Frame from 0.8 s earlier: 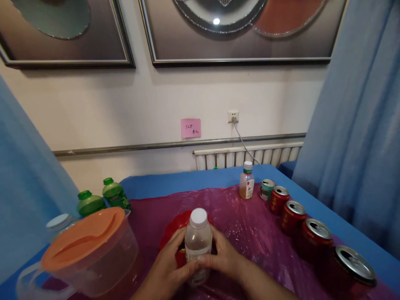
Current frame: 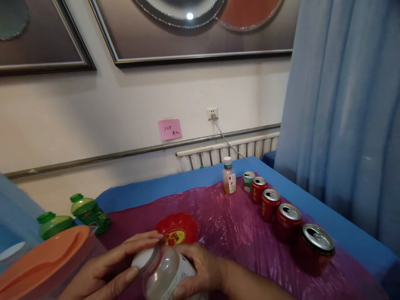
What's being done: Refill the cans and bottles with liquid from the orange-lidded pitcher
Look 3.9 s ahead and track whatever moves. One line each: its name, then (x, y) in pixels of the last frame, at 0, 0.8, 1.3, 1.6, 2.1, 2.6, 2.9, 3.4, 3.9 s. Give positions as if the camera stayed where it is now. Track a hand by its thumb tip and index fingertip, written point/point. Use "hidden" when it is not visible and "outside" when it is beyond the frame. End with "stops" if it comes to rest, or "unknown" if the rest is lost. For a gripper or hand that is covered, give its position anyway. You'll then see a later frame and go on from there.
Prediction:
clear plastic bottle with white label: (171, 276) (171, 273) (218, 204) (224, 199) (214, 208) (189, 240) (181, 242) (179, 220) (173, 237)
white bottle cap: (146, 259) (144, 253) (197, 260) (218, 262) (217, 263) (217, 263) (217, 263) (217, 263) hidden
clear pitcher with orange lid: (50, 277) (50, 277) (50, 277) (50, 277) (50, 277) (50, 277) (50, 277) (50, 277) outside
left hand: (134, 266)/(148, 245) (149, 264)/(153, 236) unknown
right hand: outside/(163, 278) outside/(164, 260) (213, 208)/(220, 196) (219, 203)/(230, 191) (210, 210)/(218, 198) (185, 240)/(188, 224) (165, 271)/(176, 236) (169, 235)/(183, 213) (167, 253)/(178, 225)

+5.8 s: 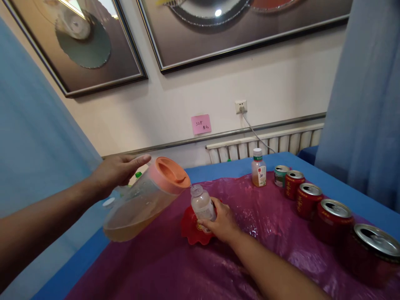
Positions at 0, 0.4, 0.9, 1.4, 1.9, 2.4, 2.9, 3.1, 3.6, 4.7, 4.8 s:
left hand: (151, 157)/(129, 174) (153, 155)/(130, 171) (157, 154)/(134, 169) (160, 153)/(136, 166) (161, 153)/(137, 166) (162, 152)/(139, 165) stops

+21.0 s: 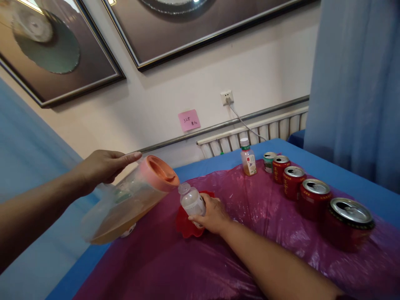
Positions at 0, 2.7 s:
clear plastic bottle with white label: (192, 205) (199, 198)
right hand: (190, 219)/(197, 198) (194, 209)/(202, 192)

